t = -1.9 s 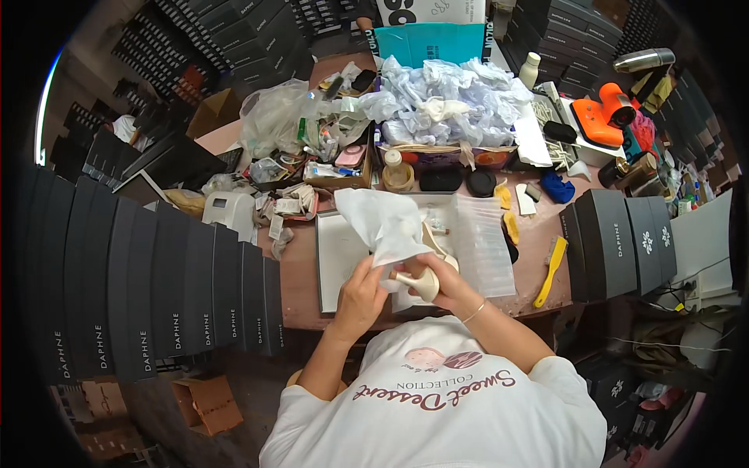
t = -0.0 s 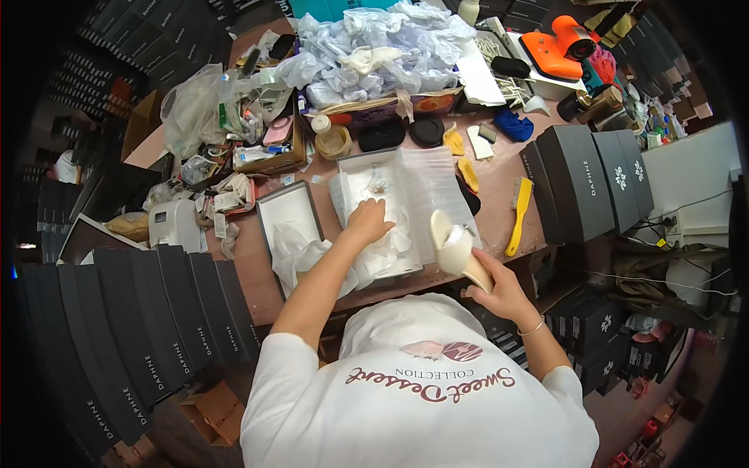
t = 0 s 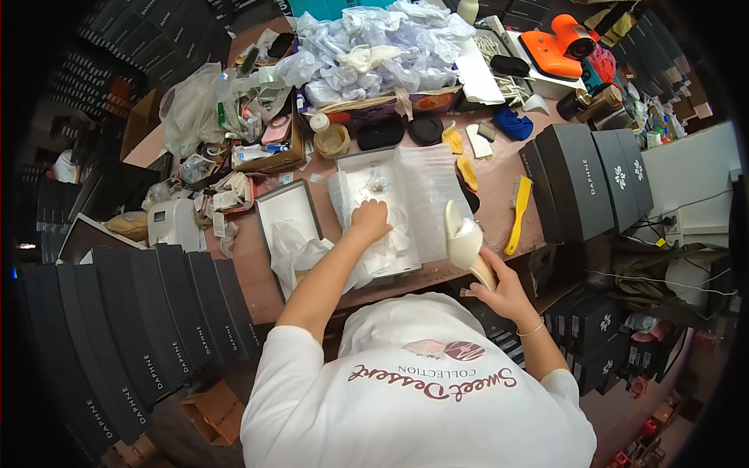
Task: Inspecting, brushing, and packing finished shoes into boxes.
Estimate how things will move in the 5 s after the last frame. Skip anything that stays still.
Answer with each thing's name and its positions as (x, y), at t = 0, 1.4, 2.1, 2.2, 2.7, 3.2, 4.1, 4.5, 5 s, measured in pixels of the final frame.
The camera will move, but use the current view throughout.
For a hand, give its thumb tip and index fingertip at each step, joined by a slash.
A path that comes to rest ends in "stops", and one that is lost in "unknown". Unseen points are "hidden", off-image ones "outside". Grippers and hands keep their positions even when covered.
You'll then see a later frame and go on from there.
cream high-heeled shoe: (467, 246) (401, 240) (426, 258) (432, 256) (478, 244) hidden hidden hidden hidden
white shoe dust bag: (303, 257) (303, 257) (303, 257) (303, 257) (303, 257) (314, 254) (302, 251) (377, 211) (381, 223)
white shoe dust bag: (387, 238) (355, 165) (415, 204) (421, 202) (481, 238) (509, 191) stops
left hand: (384, 225)/(380, 213) (351, 199)/(350, 180) (377, 223)/(382, 211) (393, 231)/(395, 222) (465, 309)/(486, 300) (328, 267)/(304, 250) (279, 278)/(298, 255) (381, 278)/(379, 272) (378, 184)/(380, 182)
right hand: (475, 284)/(480, 249) (447, 262)/(400, 234) (457, 257)/(415, 263) (462, 258)/(421, 260) (480, 216)/(470, 204) (483, 216)/(481, 203) (355, 275)/(356, 282) (375, 237)/(380, 218) (397, 269)/(393, 245)

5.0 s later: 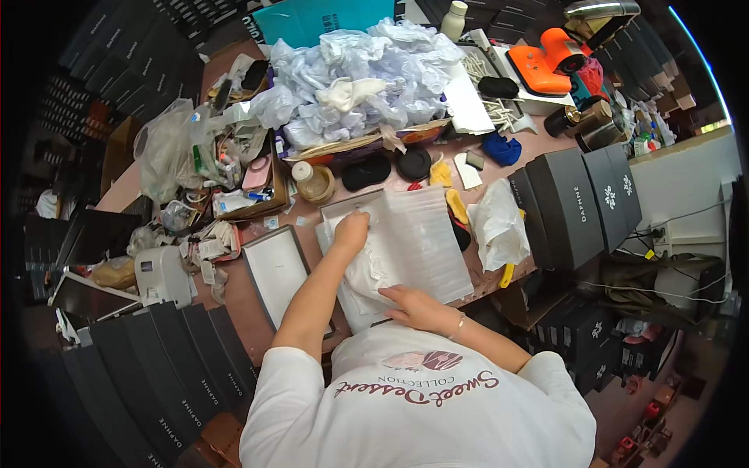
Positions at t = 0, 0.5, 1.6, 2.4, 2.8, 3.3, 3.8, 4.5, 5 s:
white shoe dust bag: (499, 226) (499, 223) (440, 284) (425, 280) (470, 263) (452, 268) (456, 280) (490, 280) (369, 243)
translucent wrapping sheet: (424, 243) (424, 243) (424, 243) (403, 229) (418, 250) (411, 248) (413, 242) (400, 261) (422, 230)
left hand: (363, 223)/(365, 221) (413, 271)/(413, 254) (422, 293)/(411, 265) (385, 324)/(381, 314) (353, 314)/(349, 312) (326, 304)/(330, 302) (337, 300)/(348, 301) (362, 283)/(358, 265) (396, 265)/(390, 235)
right hand: (391, 314)/(385, 290) (517, 226)/(522, 209) (445, 282)/(427, 265) (425, 273)/(416, 266) (473, 256)/(460, 246) (456, 261)/(444, 243) (459, 274)/(449, 258) (494, 277)/(470, 240) (370, 239)/(379, 221)

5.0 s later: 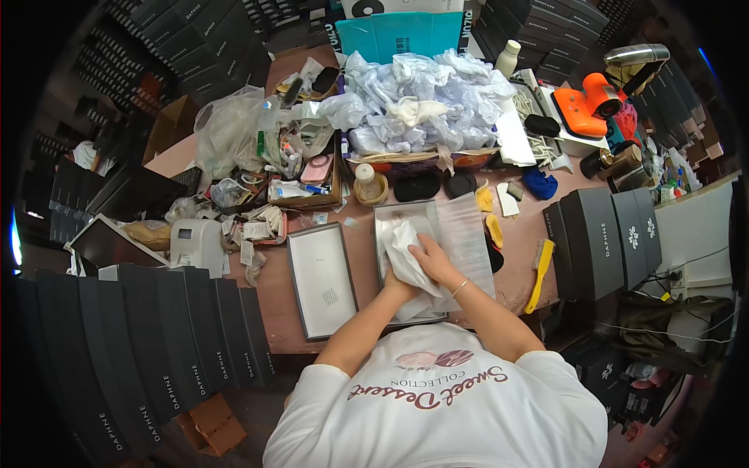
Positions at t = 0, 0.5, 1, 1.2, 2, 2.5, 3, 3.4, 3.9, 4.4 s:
dark gray shoebox base: (411, 262) (411, 262) (411, 262) (411, 262) (411, 262) (407, 276) (387, 274) (387, 274) (395, 285) (396, 292)
dark gray shoebox lid: (323, 281) (323, 281) (323, 281) (323, 281) (448, 257) (403, 260) (566, 344) (416, 268) (398, 268) (389, 274)
translucent wrapping sheet: (460, 240) (460, 240) (452, 257) (414, 270) (429, 278) (429, 278) (429, 278) hidden hidden hidden
left hand: (428, 279)/(425, 250) (413, 265)/(411, 258) (432, 264)/(421, 247) (392, 270)/(388, 256) (436, 307)/(425, 294) (369, 298)/(368, 292) (502, 305)/(499, 291) (386, 274)/(382, 266) (368, 265)/(372, 272) (357, 263)/(360, 268)
right hand: (408, 248)/(418, 235) (418, 272)/(417, 254) (448, 279)/(455, 255) (415, 293)/(414, 263) (472, 251)/(464, 245) (430, 254)/(431, 248) (562, 339)/(554, 305) (443, 264)/(442, 267) (419, 262)/(424, 264) (409, 275)/(416, 282)

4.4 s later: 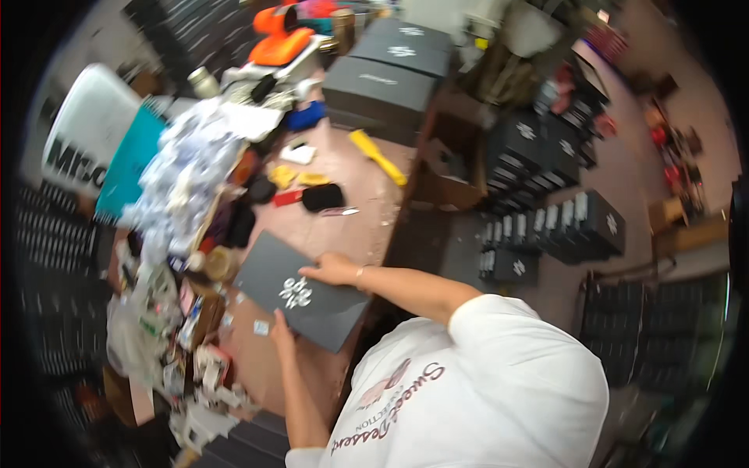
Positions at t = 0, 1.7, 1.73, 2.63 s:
dark gray shoebox base: (302, 294) (525, 224) (548, 221) (601, 229)
dark gray shoebox lid: (300, 290) (547, 228) (570, 225) (624, 234)
left hand: (276, 311)/(287, 311) (454, 226)/(451, 212) (471, 227)/(467, 215) (555, 220)/(550, 224)
right hand: (301, 274)/(318, 271) (564, 241)/(542, 236) (584, 243)/(565, 238) (627, 259)/(614, 260)

